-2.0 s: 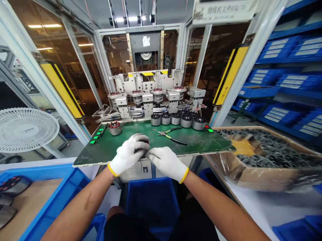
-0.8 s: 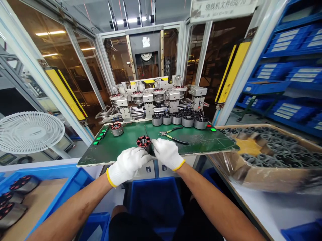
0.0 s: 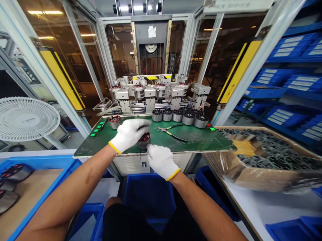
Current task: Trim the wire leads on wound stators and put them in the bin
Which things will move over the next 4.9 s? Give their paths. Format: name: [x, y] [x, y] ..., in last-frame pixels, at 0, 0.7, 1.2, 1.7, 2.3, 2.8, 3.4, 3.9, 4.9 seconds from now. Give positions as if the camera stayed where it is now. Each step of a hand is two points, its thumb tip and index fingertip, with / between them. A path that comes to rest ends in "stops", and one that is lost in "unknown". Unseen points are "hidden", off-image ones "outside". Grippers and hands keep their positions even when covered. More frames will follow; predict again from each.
left hand: [148, 130]/[151, 128] [145, 146]/[150, 139] [147, 141]/[149, 140] [147, 144]/[149, 139] [148, 146]/[149, 137] [146, 148]/[146, 125] [147, 146]/[145, 130] stops
right hand: [149, 152]/[150, 151] [152, 137]/[150, 133] [150, 153]/[151, 154] [156, 142]/[154, 141] [155, 138]/[155, 136] [168, 142]/[166, 136] [149, 143]/[151, 131] [151, 138]/[149, 145] [150, 141]/[151, 139]

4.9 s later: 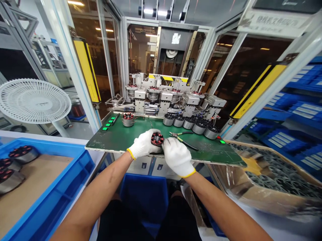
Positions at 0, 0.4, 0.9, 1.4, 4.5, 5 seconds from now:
left hand: [161, 149]/[159, 133] [160, 149]/[159, 133] [158, 149]/[158, 134] [152, 151]/[161, 137] unknown
right hand: [164, 145]/[164, 143] [170, 143]/[167, 145] [171, 141]/[164, 149] [159, 155]/[155, 158] unknown

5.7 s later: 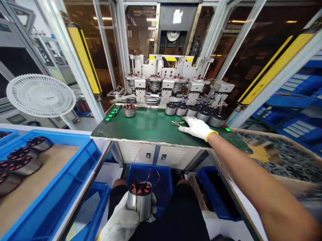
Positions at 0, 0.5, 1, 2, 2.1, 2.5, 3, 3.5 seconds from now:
copper-wound stator: [140, 199] [140, 194] [143, 198] [141, 201] [141, 202] [140, 201] [140, 208] [142, 210]
green-handled wire cutters: [180, 125] [186, 138] [171, 180] [165, 194] [166, 195] [165, 200] [165, 189] [162, 191]
left hand: [146, 214]/[149, 188] [139, 210]/[141, 184] [144, 218]/[142, 187] [140, 221]/[141, 188] [141, 222]/[141, 187] [138, 223]/[139, 187] [140, 219]/[133, 184] [141, 216]/[138, 186]
right hand: [179, 127]/[182, 116] [189, 145]/[189, 131] [182, 183]/[168, 171] [181, 193]/[159, 180] [181, 194]/[158, 181] [178, 205]/[165, 197] [183, 204]/[164, 178] [178, 205]/[159, 184]

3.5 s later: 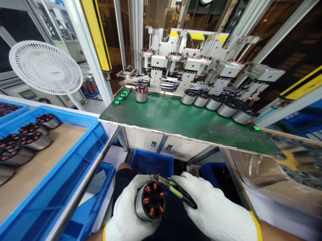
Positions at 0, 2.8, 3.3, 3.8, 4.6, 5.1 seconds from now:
copper-wound stator: [151, 201] [58, 134] [47, 123] [52, 127] stops
copper-wound stator: [141, 94] [141, 94] [141, 94] [141, 94] [159, 114] [171, 120]
green-handled wire cutters: [174, 187] hidden [185, 108] [185, 111] [235, 110] [235, 110]
left hand: [152, 210]/[150, 179] [66, 136]/[61, 133] [59, 128]/[51, 125] [67, 76]/[53, 62] [165, 119]/[158, 113] [178, 128]/[173, 122]

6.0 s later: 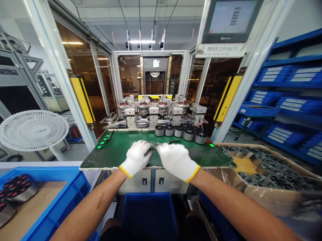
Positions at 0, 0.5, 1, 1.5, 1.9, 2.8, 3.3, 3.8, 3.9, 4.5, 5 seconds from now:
copper-wound stator: [149, 150] [149, 152] [150, 155] [142, 156] [145, 147] [139, 153] [141, 154] stops
left hand: [152, 150]/[153, 150] [151, 151]/[153, 151] [152, 151]/[153, 151] [142, 162]/[146, 152] [150, 151]/[144, 142] [138, 147]/[141, 144] [140, 148]/[142, 145] stops
right hand: [164, 152]/[163, 152] [155, 153]/[158, 157] [158, 154]/[158, 159] [166, 140]/[163, 144] [163, 138]/[165, 133] [147, 143]/[147, 139] [149, 142]/[148, 138] [167, 134]/[166, 130] [163, 132]/[164, 127] [151, 151]/[148, 149] [162, 154]/[163, 153]

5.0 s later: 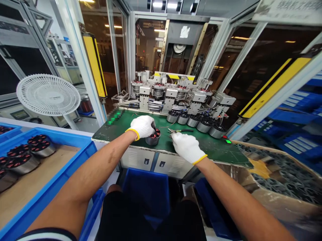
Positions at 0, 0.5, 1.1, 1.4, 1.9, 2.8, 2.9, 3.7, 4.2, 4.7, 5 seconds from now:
left hand: [152, 131]/[153, 128] [142, 125]/[142, 127] [142, 121]/[152, 110] [153, 143]/[163, 131] [157, 144]/[163, 133] [159, 140]/[159, 134] [159, 140]/[160, 134] [146, 154]/[157, 152] [162, 123]/[166, 124] [158, 141]/[160, 138] [156, 144]/[162, 139]
right hand: [175, 141]/[175, 140] [173, 140]/[170, 137] [154, 142]/[149, 134] [151, 158]/[147, 155] [170, 130]/[165, 128] [163, 141]/[160, 133] [168, 141]/[163, 135] [172, 136]/[169, 137] [165, 150]/[163, 149] [162, 153]/[160, 150] [157, 155]/[156, 155]

